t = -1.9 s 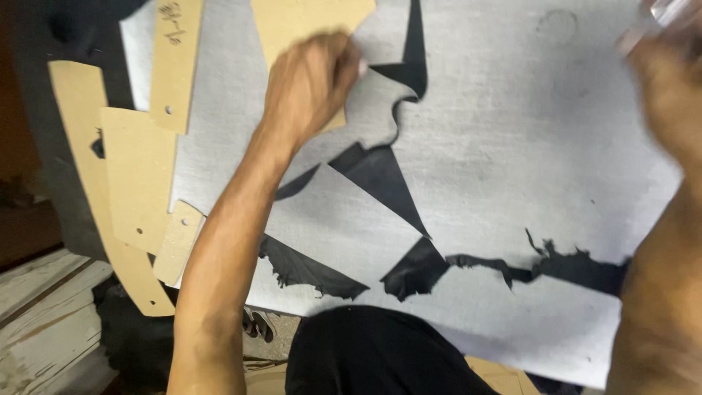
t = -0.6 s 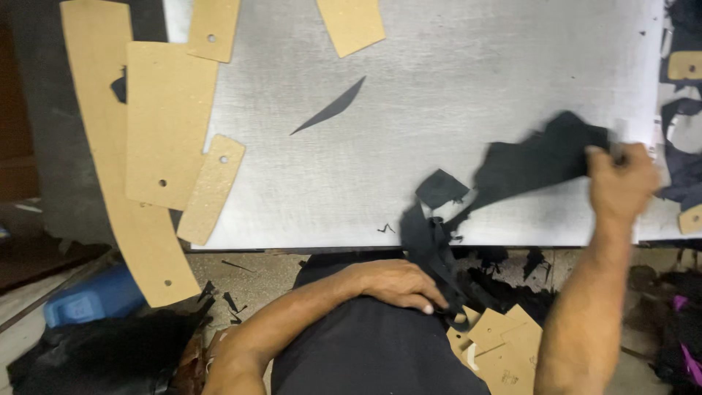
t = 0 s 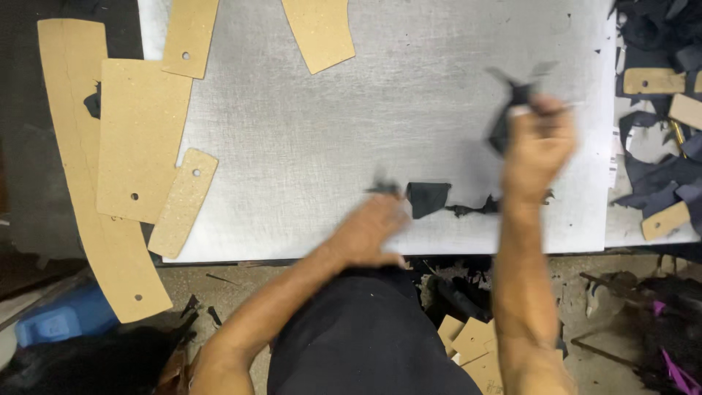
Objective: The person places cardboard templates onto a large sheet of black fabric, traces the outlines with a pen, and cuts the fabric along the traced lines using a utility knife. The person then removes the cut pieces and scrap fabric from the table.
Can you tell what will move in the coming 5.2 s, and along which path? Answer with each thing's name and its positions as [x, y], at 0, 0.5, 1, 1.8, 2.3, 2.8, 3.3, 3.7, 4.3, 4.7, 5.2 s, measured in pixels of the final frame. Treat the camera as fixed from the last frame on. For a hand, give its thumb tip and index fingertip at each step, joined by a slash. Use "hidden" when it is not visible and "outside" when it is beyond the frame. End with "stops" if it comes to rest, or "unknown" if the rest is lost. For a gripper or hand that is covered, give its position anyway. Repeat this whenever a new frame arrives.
small rounded cardboard template: [183, 204] [183, 204] [183, 204] [183, 204] [183, 204] [198, 206] [400, 174] [405, 173] [406, 167] [403, 172] [408, 162]
metal utility knife: [538, 156] [492, 169] [497, 171] [669, 120] [635, 150] [598, 182] [557, 217] [523, 173] [402, 157] [397, 157] [465, 159]
jagged black fabric remnant with tail: [509, 118] [385, 148] [404, 153] [427, 166] [427, 166] [427, 166] [427, 166] [433, 148] [437, 138] stops
left hand: [403, 256]/[404, 210] [334, 183]/[320, 172] [344, 175]/[325, 152] [414, 225]/[400, 181] [346, 176]/[324, 147] [200, 217]/[172, 200] [413, 212]/[407, 179] [424, 223]/[410, 180] [425, 226]/[406, 182] [422, 224]/[407, 185] [431, 192]/[439, 151]
right hand: [524, 119]/[535, 106] [472, 178]/[495, 165] [491, 181]/[502, 176] [659, 123]/[683, 126] unknown

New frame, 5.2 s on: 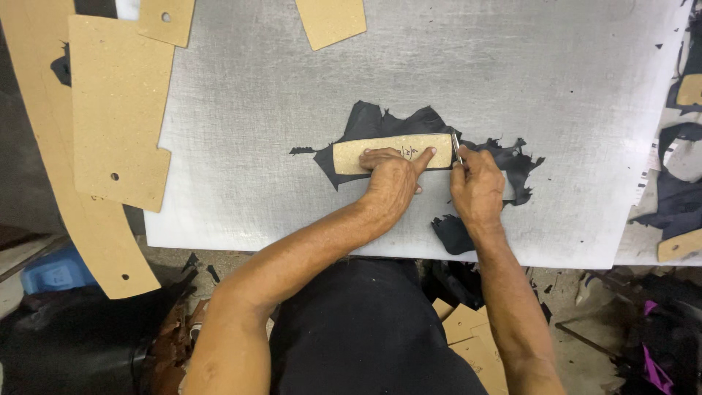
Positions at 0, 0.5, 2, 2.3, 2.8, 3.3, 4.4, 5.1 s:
small rounded cardboard template: [393, 151] [401, 152] [402, 99] [357, 86] [346, 99] stops
metal utility knife: [457, 150] [455, 204] [458, 186] [406, 155] [638, 223] [691, 198] hidden outside
jagged black fabric remnant with tail: [422, 123] [422, 123] [422, 123] [526, 163] [566, 193] [529, 271] hidden hidden
rectangular black fabric strip: hidden hidden [410, 149] [392, 162] [624, 226] outside stops
small black triangular scrap: hidden hidden hidden hidden [383, 200] [383, 200] [399, 237] [438, 285]
left hand: [416, 185]/[430, 140] [395, 161]/[407, 150] [362, 129]/[385, 115] [382, 128]/[369, 108] [428, 156]/[423, 147] [445, 266]/[453, 263] [248, 263]/[249, 255] [181, 136]/[168, 111]
right hand: [460, 164]/[462, 148] [443, 214]/[447, 199] [464, 179]/[474, 166] [427, 168]/[438, 160] [669, 242]/[680, 244] [644, 180]/[680, 167] [417, 221]/[415, 218] [445, 264]/[454, 244]

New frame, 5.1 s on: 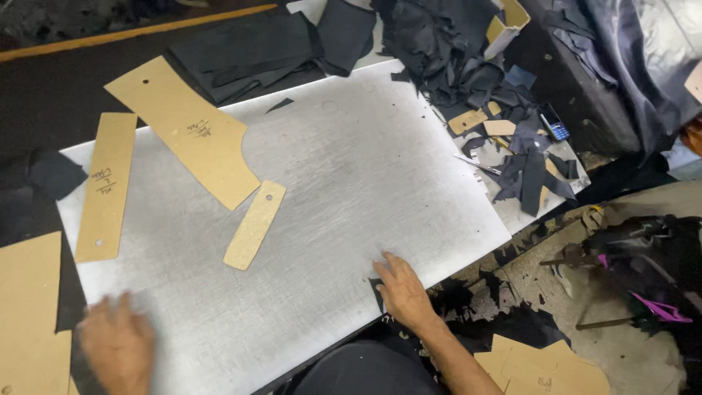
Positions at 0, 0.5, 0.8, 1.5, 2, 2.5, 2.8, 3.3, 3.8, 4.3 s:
small rounded cardboard template: [254, 225] [274, 216] [157, 201] [264, 187] [264, 187] [264, 187] hidden hidden hidden hidden
left hand: [143, 316]/[129, 300] [252, 254]/[240, 245] [147, 275]/[105, 279] [305, 328]/[260, 340] [313, 341]/[269, 351] [407, 354]/[377, 342] outside outside outside outside
right hand: [384, 288]/[378, 269] [466, 285]/[465, 284] [430, 245]/[423, 229] [420, 248]/[411, 217] [419, 240]/[410, 214] [412, 279]/[404, 238] [417, 378]/[398, 363] [440, 368]/[430, 355] [436, 365]/[432, 353] outside/[477, 392]

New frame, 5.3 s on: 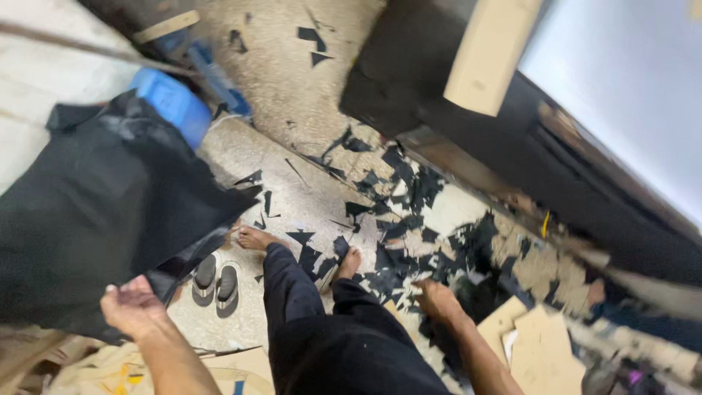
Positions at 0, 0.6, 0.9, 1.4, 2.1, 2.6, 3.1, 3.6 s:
large glossy black fabric sheet: [110, 214] [439, 184] [491, 198] [340, 186] [333, 221] [283, 178] [252, 223] [275, 260]
left hand: [113, 270]/[117, 272] [411, 243]/[406, 240] [434, 197]/[415, 196] [327, 208]/[319, 212] [285, 249]/[275, 237] [300, 263]/[277, 251] [303, 264]/[287, 242] [270, 275]/[265, 265]
right hand: [414, 291]/[413, 277] [429, 245]/[427, 219] [455, 253]/[452, 232] [428, 222]/[420, 216] [390, 190]/[374, 185] [358, 202]/[348, 202] [337, 232]/[333, 237] [314, 219]/[309, 212]

